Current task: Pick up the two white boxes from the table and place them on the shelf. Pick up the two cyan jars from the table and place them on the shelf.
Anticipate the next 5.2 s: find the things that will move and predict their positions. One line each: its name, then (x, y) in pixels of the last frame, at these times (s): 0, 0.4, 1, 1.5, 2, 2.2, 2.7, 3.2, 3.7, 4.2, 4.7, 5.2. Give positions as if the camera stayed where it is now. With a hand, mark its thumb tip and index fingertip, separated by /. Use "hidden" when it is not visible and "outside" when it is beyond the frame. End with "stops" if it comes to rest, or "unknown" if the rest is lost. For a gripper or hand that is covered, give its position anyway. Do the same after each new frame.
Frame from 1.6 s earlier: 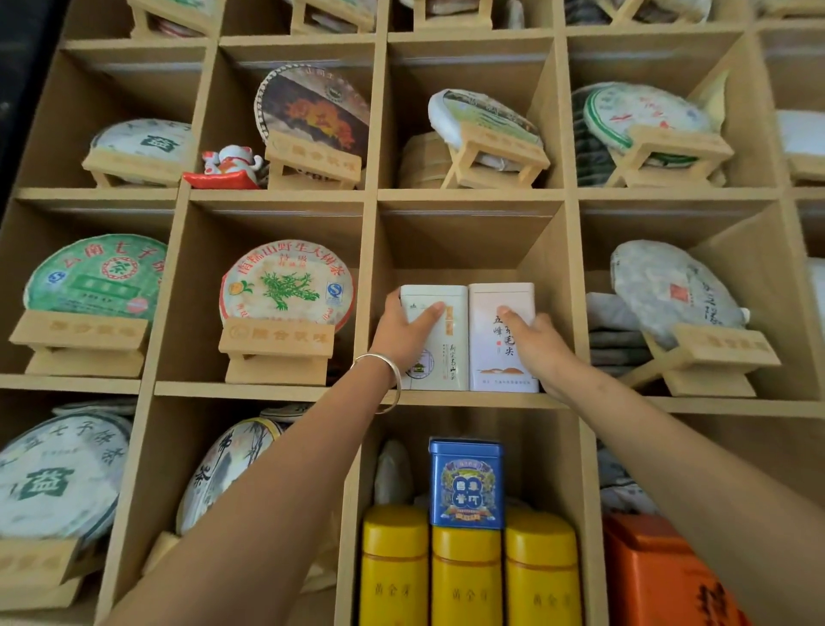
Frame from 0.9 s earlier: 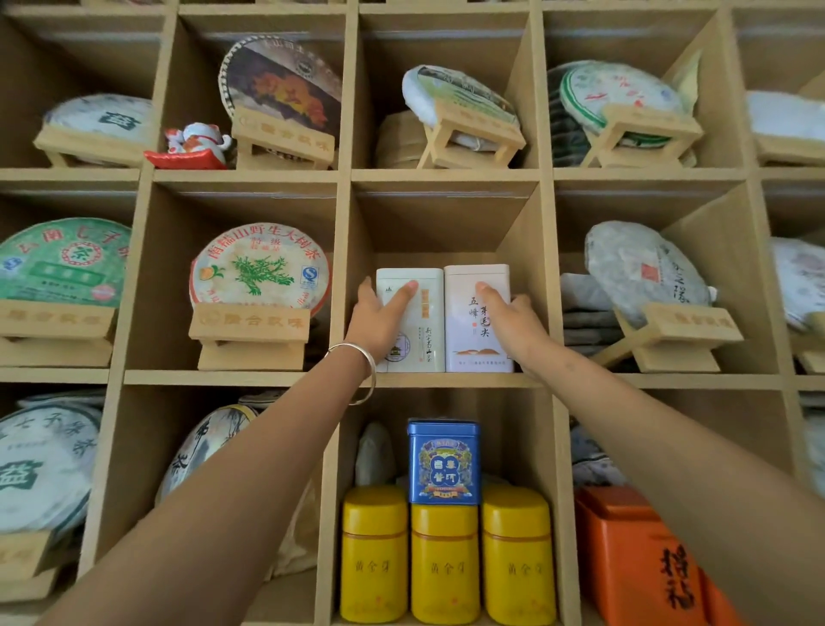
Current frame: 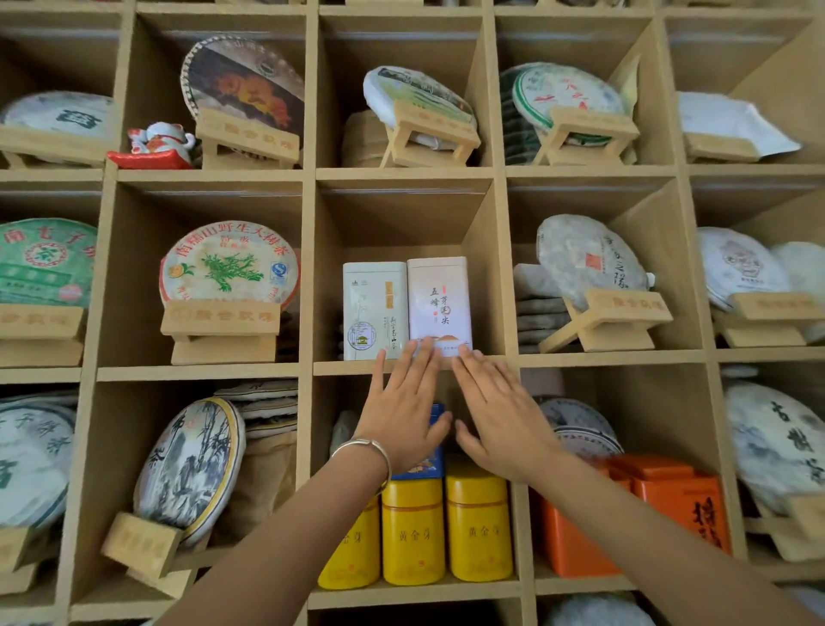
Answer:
left hand: (452, 408)/(438, 345) (454, 405)/(439, 343) (390, 386)/(353, 329) (390, 390)/(351, 333) (386, 388)/(355, 326) (395, 417)/(391, 353) (572, 555)/(558, 486) unknown
right hand: (455, 418)/(455, 354) (452, 413)/(459, 352) (376, 420)/(375, 354) (382, 422)/(378, 358) (380, 423)/(376, 356) (396, 432)/(398, 370) (640, 547)/(644, 487) unknown

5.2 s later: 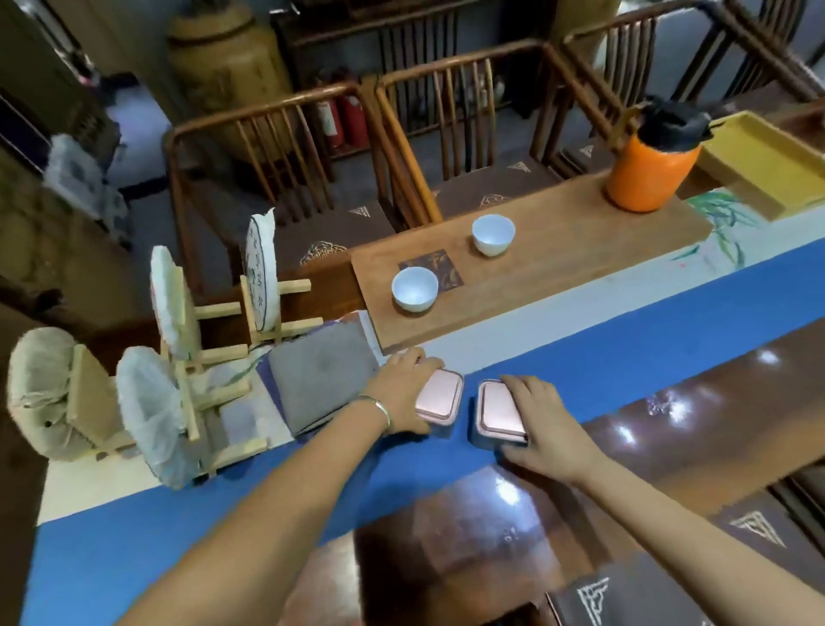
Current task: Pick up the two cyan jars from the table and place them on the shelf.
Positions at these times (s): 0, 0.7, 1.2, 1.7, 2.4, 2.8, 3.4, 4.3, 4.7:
cyan jar with pink lid: (437, 401) (420, 424) outside hidden hidden hidden hidden hidden hidden
cyan jar with pink lid: (500, 416) (481, 412) (159, 600) hidden hidden hidden hidden hidden hidden
left hand: (431, 430)/(441, 362) (423, 455)/(419, 385) outside/(26, 612) unknown
right hand: (503, 447)/(503, 379) (485, 443)/(478, 376) outside/(133, 528) unknown

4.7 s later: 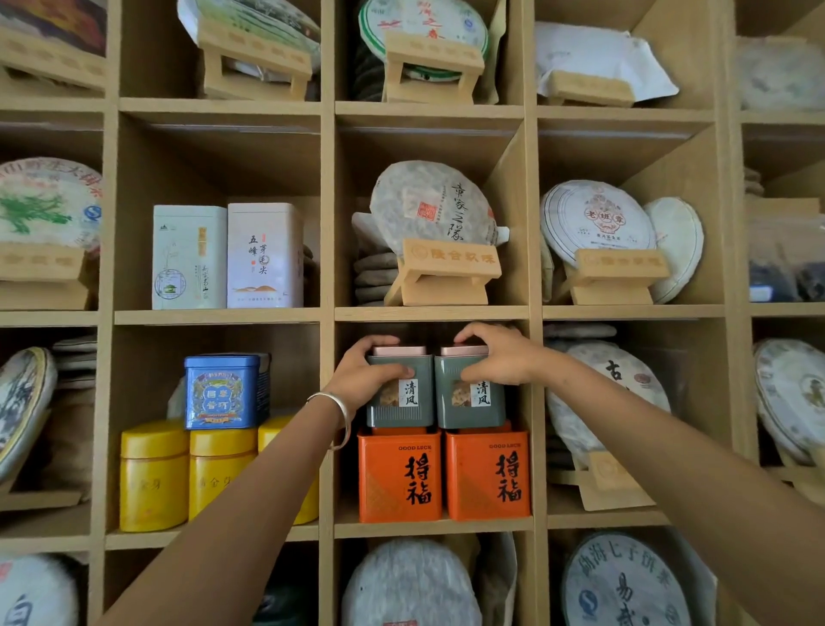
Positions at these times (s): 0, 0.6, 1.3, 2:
left hand: (413, 373)/(401, 343) (417, 371)/(404, 342) (424, 371)/(398, 330) (422, 367)/(389, 328)

